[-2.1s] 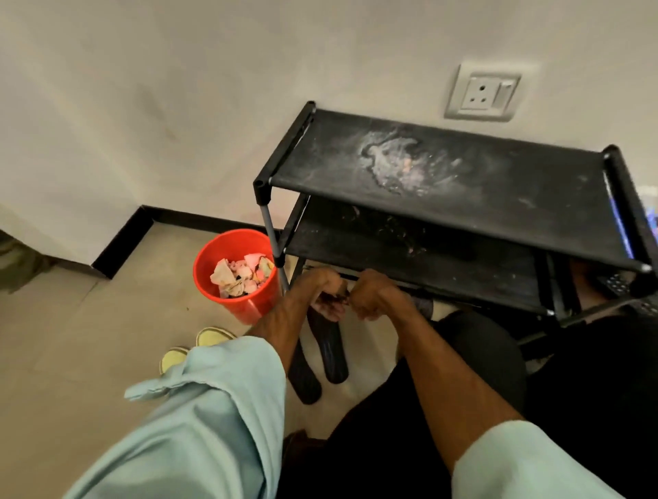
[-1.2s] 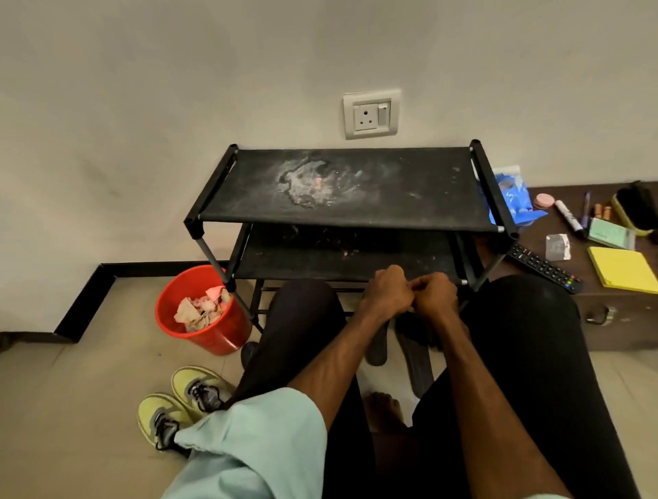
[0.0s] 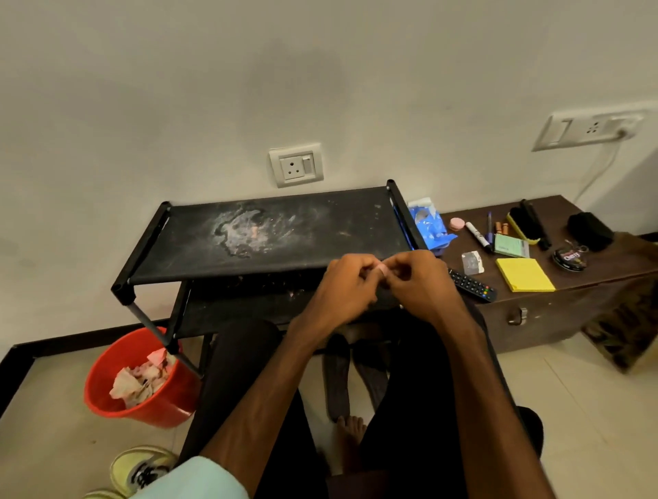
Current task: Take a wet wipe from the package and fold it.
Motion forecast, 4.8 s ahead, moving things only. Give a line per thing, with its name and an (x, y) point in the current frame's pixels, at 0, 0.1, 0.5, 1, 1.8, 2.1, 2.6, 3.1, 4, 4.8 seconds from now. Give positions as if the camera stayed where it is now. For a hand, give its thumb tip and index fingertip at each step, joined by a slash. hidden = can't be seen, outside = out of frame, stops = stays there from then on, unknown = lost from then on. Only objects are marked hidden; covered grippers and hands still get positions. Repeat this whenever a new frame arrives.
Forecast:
white wet wipe: hidden hidden hidden hidden hidden hidden (429, 212) (430, 208) (437, 162) (393, 180)
blue wet wipe package: (429, 226) (429, 226) (429, 226) (430, 227) (432, 228) (431, 230) (433, 227) (432, 222) (431, 212) (431, 212)
left hand: (379, 268)/(387, 278) (396, 256)/(402, 266) (440, 219)/(445, 230) (417, 193)/(423, 191) (417, 206)/(419, 203) (415, 208)/(418, 205) (419, 213)/(422, 209) (421, 215)/(423, 214) (426, 158)/(437, 178) (377, 158)/(375, 160)
right hand: (386, 272)/(378, 270) (402, 263)/(393, 259) (465, 221)/(455, 216) (433, 219)/(424, 212) (430, 219)/(438, 225) (433, 220)/(436, 220) (434, 208)/(432, 214) (436, 197)/(434, 201) (444, 170)/(445, 169) (406, 151)/(400, 155)

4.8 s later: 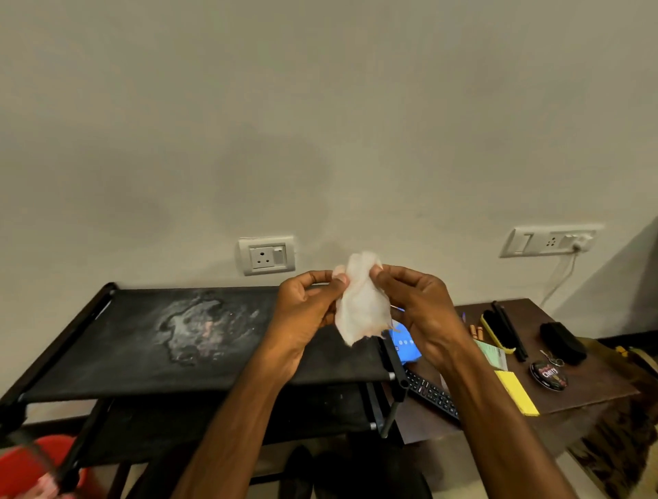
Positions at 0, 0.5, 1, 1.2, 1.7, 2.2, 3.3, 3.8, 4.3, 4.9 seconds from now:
white wet wipe: (362, 300) (313, 326) (323, 342) (324, 351) (324, 348) (326, 345) (314, 336) (322, 336) (321, 337) (314, 344)
left hand: (345, 276)/(344, 276) (280, 293)/(273, 291) (307, 343)/(308, 316) (307, 345)/(311, 316) (303, 331)/(304, 324) (317, 340)/(314, 327) (317, 333)/(312, 328) (321, 335)/(318, 323) (307, 329)/(320, 333) (303, 330)/(309, 334)
right hand: (376, 271)/(370, 272) (338, 300)/(343, 296) (337, 337)/(341, 310) (335, 345)/(340, 317) (342, 335)/(346, 333) (339, 337)/(343, 332) (319, 341)/(327, 330) (327, 343)/(336, 333) (311, 350)/(324, 321) (334, 338)/(342, 322)

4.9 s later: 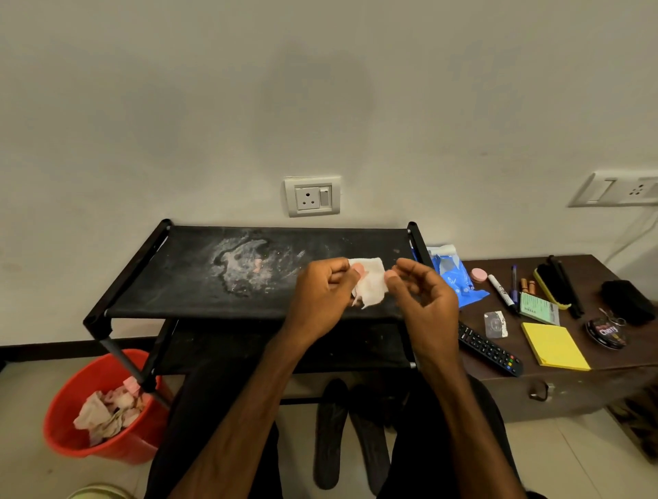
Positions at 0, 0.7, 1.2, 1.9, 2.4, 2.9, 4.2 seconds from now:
white wet wipe: (368, 282) (385, 283) (380, 283) (372, 287) (371, 279) (371, 276) (376, 289)
left hand: (357, 268)/(362, 272) (379, 296)/(379, 283) (370, 288)/(374, 282) (372, 286)/(373, 274) (364, 277)/(362, 268) (372, 279)/(377, 270) (367, 279)/(380, 281)
right hand: (390, 276)/(398, 262) (395, 276)/(392, 276) (386, 286)/(395, 269) (386, 282)/(387, 275) (389, 282)/(394, 278) (379, 284)/(380, 271) (382, 284)/(377, 279)

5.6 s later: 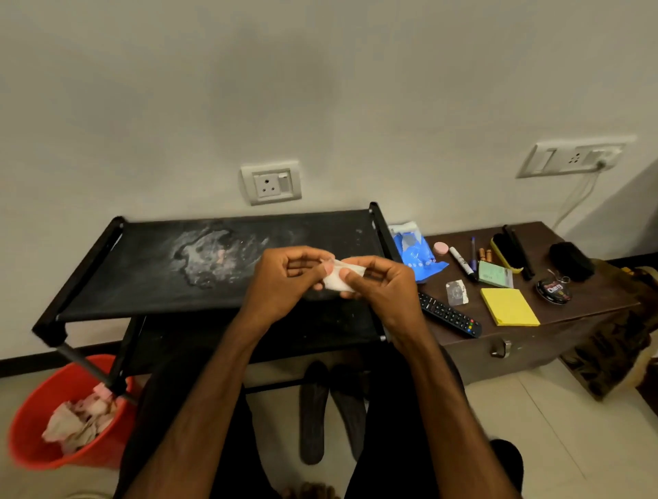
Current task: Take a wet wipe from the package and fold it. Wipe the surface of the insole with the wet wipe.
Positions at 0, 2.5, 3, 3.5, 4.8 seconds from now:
white wet wipe: (342, 276) hidden hidden (328, 394) (304, 243)
dark grey insole: (350, 409) (350, 409) (335, 411) (312, 413) (279, 222)

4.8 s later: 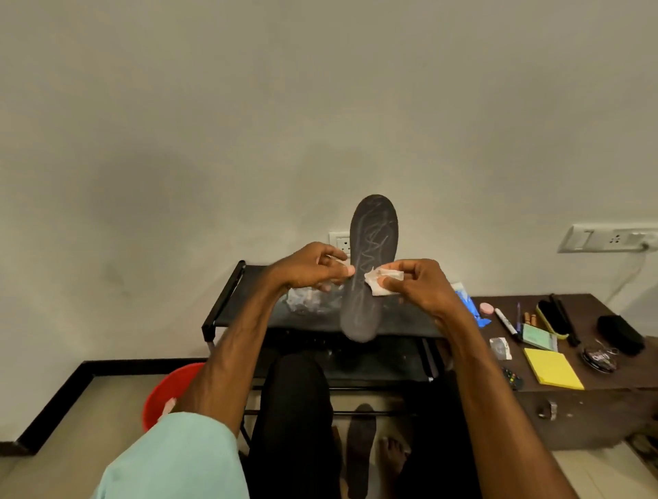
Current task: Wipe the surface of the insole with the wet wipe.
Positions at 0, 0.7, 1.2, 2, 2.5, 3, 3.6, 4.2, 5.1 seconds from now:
white wet wipe: (383, 281) (351, 258) (324, 282) (326, 292) (325, 293) (323, 293) (322, 297) (321, 301) (327, 292)
dark grey insole: (369, 268) (359, 276) (357, 292) (357, 293) (358, 294) stops
left hand: (353, 272)/(347, 260) (331, 272)/(323, 253) (331, 307)/(318, 281) (330, 312)/(306, 277) (329, 311)/(301, 273) (329, 312)/(305, 277) (328, 315)/(305, 279) stops
right hand: (383, 282)/(379, 272) (351, 259)/(344, 255) (329, 280)/(323, 277) (325, 300)/(314, 293) (324, 297)/(314, 293) (322, 296)/(312, 294) (315, 305)/(306, 304) (320, 308)/(310, 306) (322, 297)/(316, 292)

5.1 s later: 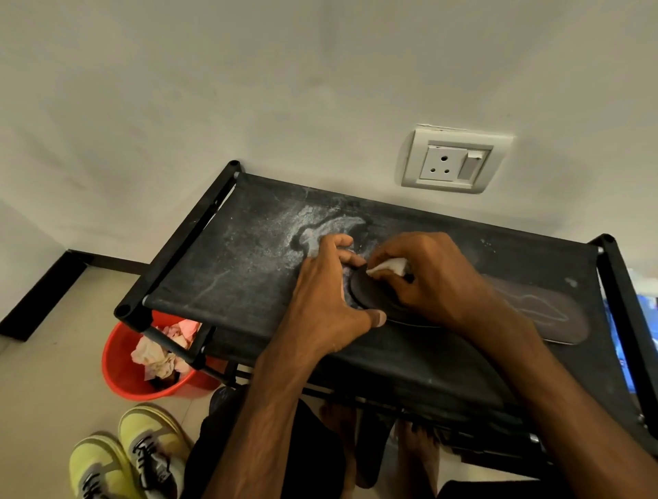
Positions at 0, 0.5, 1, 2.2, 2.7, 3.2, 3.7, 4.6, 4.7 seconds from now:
white wet wipe: (389, 269) (385, 279) (372, 286) (386, 264) (369, 275) (435, 233) (405, 263) (403, 282) (400, 268)
left hand: (386, 320)/(353, 239) (384, 319)/(361, 240) (384, 319)/(360, 238) (385, 317)/(370, 255) (385, 320)/(354, 239) (383, 315)/(362, 240) (404, 328)/(387, 260) (394, 325)/(382, 260) (397, 324)/(384, 259)
right hand: (376, 276)/(365, 264) (375, 287)/(361, 273) (362, 294)/(352, 284) (370, 271)/(361, 258) (359, 279)/(345, 265) (418, 229)/(418, 221) (390, 270)/(384, 256) (390, 287)/(382, 274) (387, 271)/(380, 260)

